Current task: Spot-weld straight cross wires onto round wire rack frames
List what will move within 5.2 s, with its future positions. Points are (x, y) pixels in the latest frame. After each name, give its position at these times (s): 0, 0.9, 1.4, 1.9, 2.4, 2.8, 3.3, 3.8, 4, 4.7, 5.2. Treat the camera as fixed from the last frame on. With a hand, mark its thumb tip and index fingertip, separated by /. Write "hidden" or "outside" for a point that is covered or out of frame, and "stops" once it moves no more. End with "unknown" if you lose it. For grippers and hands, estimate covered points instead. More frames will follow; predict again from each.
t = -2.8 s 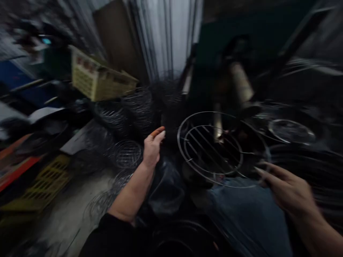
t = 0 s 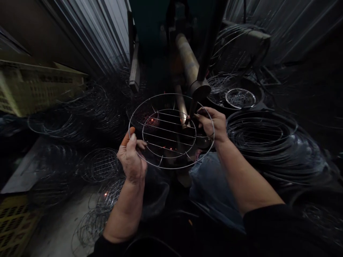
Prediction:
round wire rack with cross wires: (170, 131) (173, 138) (171, 132) (172, 124) (172, 121) (171, 125) (174, 132) (174, 131) (175, 133) (171, 126) (168, 126)
left hand: (133, 136)/(133, 129) (138, 136)/(137, 128) (136, 132)/(135, 124) (139, 103)/(138, 95) (144, 97)/(141, 91) (135, 111)/(130, 102) (142, 113)/(139, 103) (140, 135)/(136, 127) (141, 137)/(139, 131) (150, 151)/(144, 141) (147, 149)/(141, 140)
right hand: (196, 115)/(198, 115) (202, 117)/(204, 116) (199, 111)/(199, 112) (199, 110)/(201, 112) (199, 110)/(201, 112) (202, 127)/(205, 123) (211, 127)/(210, 129) (201, 109)/(201, 110) (201, 130)/(204, 125) (204, 114)/(204, 114) (198, 113)/(198, 113)

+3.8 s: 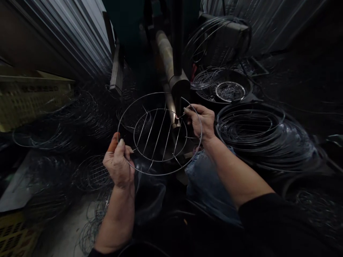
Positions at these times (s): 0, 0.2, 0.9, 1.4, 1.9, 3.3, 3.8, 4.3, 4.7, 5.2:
round wire rack with cross wires: (160, 133) (163, 136) (156, 130) (154, 130) (155, 130) (161, 138) (153, 130) stops
left hand: (125, 141)/(121, 133) (127, 144)/(126, 138) (135, 158)/(129, 148) (133, 156)/(126, 146) (136, 156)/(129, 146) (130, 161)/(126, 154) (129, 160)/(124, 154) (131, 160)/(126, 154) (130, 158)/(126, 153) (128, 159)/(125, 153)
right hand: (185, 108)/(187, 110) (189, 130)/(191, 125) (189, 113)/(190, 113) (184, 113)/(184, 112) (182, 110)/(182, 112) (198, 125)/(199, 126) (188, 112)/(188, 113) (186, 111)/(186, 112) (185, 110)/(186, 112) (191, 143)/(194, 140)

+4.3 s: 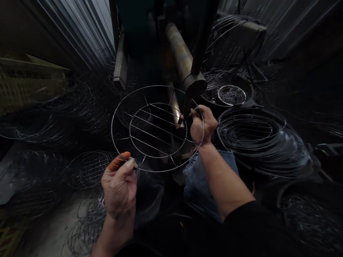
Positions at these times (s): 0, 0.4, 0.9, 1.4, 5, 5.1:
round wire rack with cross wires: (252, 126) (252, 126) (252, 126) (252, 126) (278, 120) (305, 123)
left hand: (134, 161)/(128, 154) (133, 158)/(128, 153) (132, 160)/(127, 153) (138, 167)/(133, 160) unknown
right hand: (194, 111)/(193, 112) (193, 110)/(193, 113) (199, 146)/(202, 142) (195, 144)/(197, 141) (306, 117)/(302, 119) outside/(336, 124)

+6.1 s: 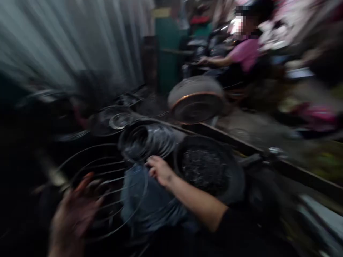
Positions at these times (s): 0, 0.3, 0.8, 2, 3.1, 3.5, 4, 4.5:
round wire rack with cross wires: (102, 193) (97, 214) (75, 255) outside outside outside outside outside
left hand: (67, 188)/(86, 176) (58, 215)/(77, 198) outside/(55, 235) outside outside outside outside outside
right hand: (146, 163)/(147, 164) (138, 172)/(141, 170) (97, 197)/(105, 190) (77, 202)/(89, 199) (47, 228)/(66, 207) (59, 235)/(66, 227) (37, 199)/(52, 186) (27, 197)/(39, 189)

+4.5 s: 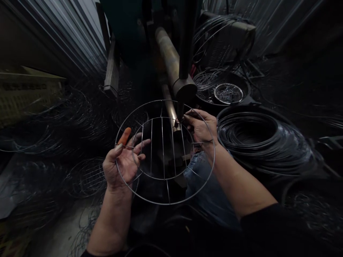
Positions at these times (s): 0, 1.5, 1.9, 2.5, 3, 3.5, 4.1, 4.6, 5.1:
round wire rack with cross wires: (165, 150) (157, 141) (157, 142) (163, 146) (155, 140) (156, 139) (162, 147) (161, 149) (158, 143)
left hand: (123, 146)/(131, 129) (114, 152)/(130, 134) (116, 155)/(130, 138) (121, 139)/(115, 123) (115, 146)/(107, 133) (116, 144)/(110, 132) (101, 138)/(106, 131) (118, 152)/(117, 140) (117, 152)/(116, 142)
right hand: (184, 115)/(187, 114) (187, 116)/(187, 115) (184, 115)/(185, 112) (199, 132)/(200, 131) (187, 116)/(186, 116) (184, 112)/(184, 115) (201, 139)/(202, 132) (190, 122)/(192, 123) (192, 148)/(193, 138)

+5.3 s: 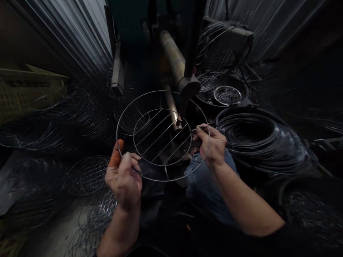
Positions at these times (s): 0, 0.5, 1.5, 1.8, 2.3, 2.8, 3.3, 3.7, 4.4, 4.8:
round wire rack with cross wires: (162, 136) (166, 132) (166, 143) (163, 141) (163, 140) (161, 138) (166, 138) (161, 135) (158, 133) (158, 134)
left hand: (127, 154)/(123, 142) (118, 130)/(121, 126) (124, 142)/(120, 128) (122, 142)/(115, 128) (123, 141)/(118, 129) (116, 123)/(114, 114) (126, 135)/(115, 123) (120, 131)/(103, 115) (119, 132)/(105, 120) (116, 132)/(112, 122)
right hand: (198, 127)/(199, 128) (192, 123)/(196, 121) (191, 115)/(194, 116) (189, 113)/(189, 114) (187, 111)/(187, 113) (199, 142)/(201, 136) (200, 117)/(200, 118) (193, 115)/(195, 115) (188, 110)/(189, 114) (199, 141)/(199, 132)

